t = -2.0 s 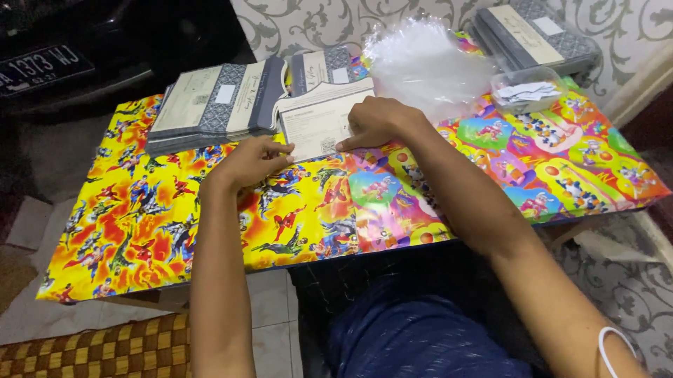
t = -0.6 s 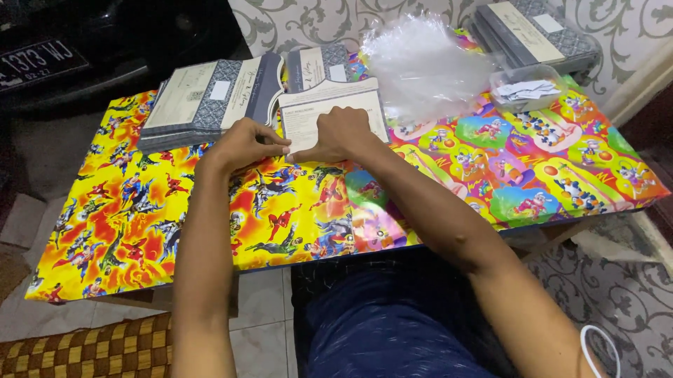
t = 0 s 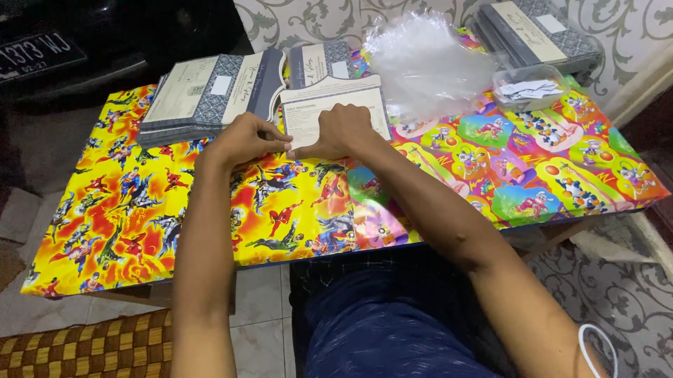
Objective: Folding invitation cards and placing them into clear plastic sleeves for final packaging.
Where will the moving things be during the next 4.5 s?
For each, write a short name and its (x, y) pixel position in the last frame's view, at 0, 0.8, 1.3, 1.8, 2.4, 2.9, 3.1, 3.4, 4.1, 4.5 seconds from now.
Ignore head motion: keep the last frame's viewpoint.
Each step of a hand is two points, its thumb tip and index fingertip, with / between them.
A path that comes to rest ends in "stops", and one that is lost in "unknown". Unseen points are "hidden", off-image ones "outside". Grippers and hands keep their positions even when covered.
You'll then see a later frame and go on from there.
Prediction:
grey and cream invitation card: (334, 117) (334, 116) (334, 116) (333, 116) (339, 110) (336, 113) (331, 113) (330, 111) (331, 118) (330, 130)
left hand: (288, 153)/(291, 146) (288, 150)/(291, 144) (289, 150)/(290, 145) (288, 154)/(291, 148) (296, 146)/(289, 150) (293, 143)/(291, 131) (291, 145)/(295, 128) (299, 144)/(295, 127) (291, 150)/(295, 134) (288, 157)/(293, 143)
right hand: (292, 153)/(330, 136) (285, 154)/(330, 139) (282, 153)/(328, 138) (290, 156)/(329, 136) (318, 151)/(345, 136) (309, 149)/(336, 140) (320, 147)/(344, 138) (372, 137)/(390, 116) (367, 106)/(375, 89) (347, 111)/(340, 79)

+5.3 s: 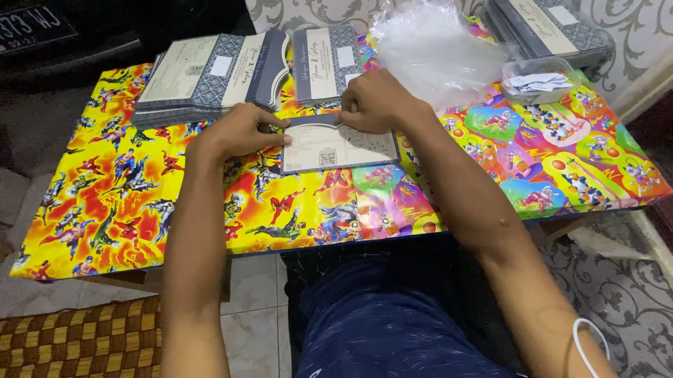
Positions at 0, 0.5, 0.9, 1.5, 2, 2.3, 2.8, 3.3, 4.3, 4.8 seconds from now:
grey and cream invitation card: (340, 142) (339, 142) (340, 143) (341, 143) (341, 144) (338, 144) (339, 143) (339, 142) (336, 144) (327, 151)
left hand: (290, 143)/(289, 127) (287, 145)/(288, 133) (287, 145)/(290, 136) (287, 141)/(289, 135) (289, 136)/(287, 133) (299, 138)/(284, 133) (307, 143)/(283, 137) (306, 144)/(282, 137) (300, 146)/(283, 132) (287, 151)/(279, 132)
right hand: (338, 116)/(348, 117) (296, 108)/(315, 106) (282, 112)/(310, 107) (282, 112)/(311, 99) (282, 114)/(311, 103) (296, 115)/(328, 106) (317, 115)/(352, 101) (357, 111)/(386, 93) (386, 104)/(404, 101) (307, 111)/(330, 107)

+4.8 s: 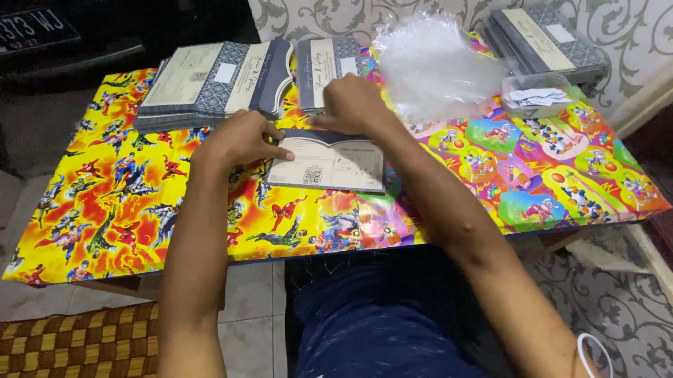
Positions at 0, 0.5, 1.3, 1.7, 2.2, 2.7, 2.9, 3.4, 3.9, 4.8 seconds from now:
right hand: (310, 121)/(332, 117) (281, 124)/(297, 115) (281, 123)/(298, 118) (280, 125)/(297, 120) (282, 125)/(297, 118) (292, 126)/(306, 117) (298, 125)/(311, 114) (319, 131)/(331, 118) (361, 134)/(371, 121) (395, 133)/(400, 118)

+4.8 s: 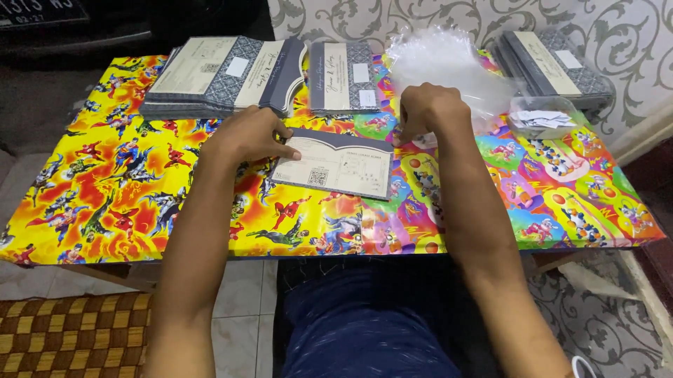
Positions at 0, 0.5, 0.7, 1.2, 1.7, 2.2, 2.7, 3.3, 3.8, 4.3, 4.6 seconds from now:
grey and cream invitation card: (334, 164) (333, 163) (333, 163) (333, 164) (334, 164) (334, 163) (334, 163) (335, 164) (335, 164) (349, 135) (345, 80)
left hand: (294, 156)/(290, 137) (295, 157)/(290, 137) (294, 157)/(290, 137) (294, 157)/(291, 139) (296, 157)/(292, 139) (299, 156)/(288, 134) (296, 157)/(291, 137) (298, 144)/(292, 138) (304, 135)/(304, 124) (309, 117)/(296, 104) (296, 79)/(287, 77)
right hand: (403, 141)/(408, 127) (328, 124)/(345, 122) (306, 129)/(322, 124) (295, 120)/(312, 113) (293, 122)/(314, 115) (313, 131)/(344, 118) (353, 135)/(374, 126) (384, 139)/(388, 130) (373, 149)/(376, 139) (380, 100)/(372, 92) (383, 68)/(381, 62)

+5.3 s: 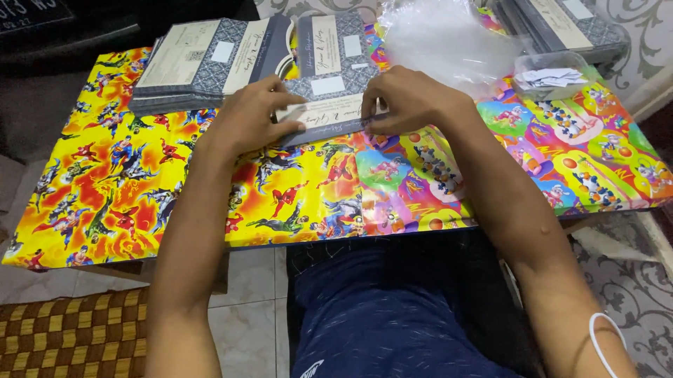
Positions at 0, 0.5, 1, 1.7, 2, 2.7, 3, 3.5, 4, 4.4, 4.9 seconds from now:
left hand: (304, 130)/(302, 104) (299, 136)/(295, 124) (295, 137)/(294, 124) (294, 137)/(295, 123) (296, 136)/(296, 125) (287, 140)/(292, 126) (284, 139)/(290, 132) (293, 129)/(293, 119) (297, 132)/(298, 119) stops
right hand: (366, 129)/(366, 121) (300, 146)/(331, 141) (291, 153)/(328, 140) (293, 152)/(329, 135) (293, 153)/(329, 136) (293, 151)/(328, 135) (293, 150)/(328, 135) (300, 150)/(330, 140) (336, 140)/(353, 130) (383, 122)/(395, 110) (397, 119)/(418, 101)

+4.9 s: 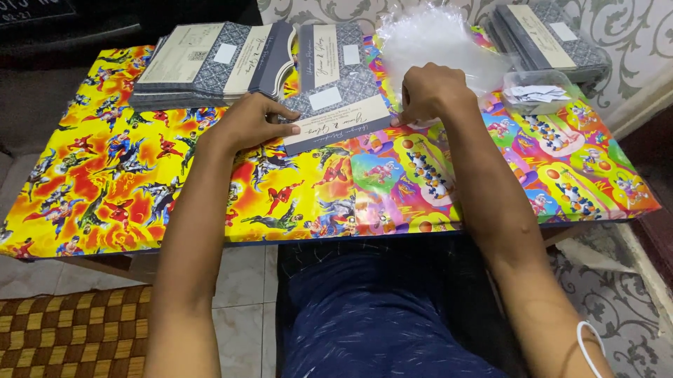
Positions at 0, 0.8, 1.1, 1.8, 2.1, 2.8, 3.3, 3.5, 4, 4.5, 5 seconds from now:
grey and cream invitation card: (332, 113) (330, 125) (331, 132) (325, 134) (326, 134) (331, 135) stops
left hand: (297, 132)/(298, 116) (293, 136)/(299, 119) (290, 132)/(300, 123) (289, 132)/(297, 125) (291, 131)/(297, 125) (291, 132)/(297, 122) (292, 133)/(298, 125) (292, 133)/(298, 124) (293, 133)/(299, 124) (294, 136)/(296, 128) (329, 135)/(322, 109)
right hand: (392, 125)/(413, 109) (365, 105)/(388, 101) (317, 93)/(340, 86) (278, 99)/(307, 88) (282, 101)/(312, 89) (314, 111)/(344, 101) (361, 119)/(387, 105) (371, 120)/(395, 107) (382, 124)/(403, 110) (370, 135)/(377, 109) (366, 142)/(366, 106)

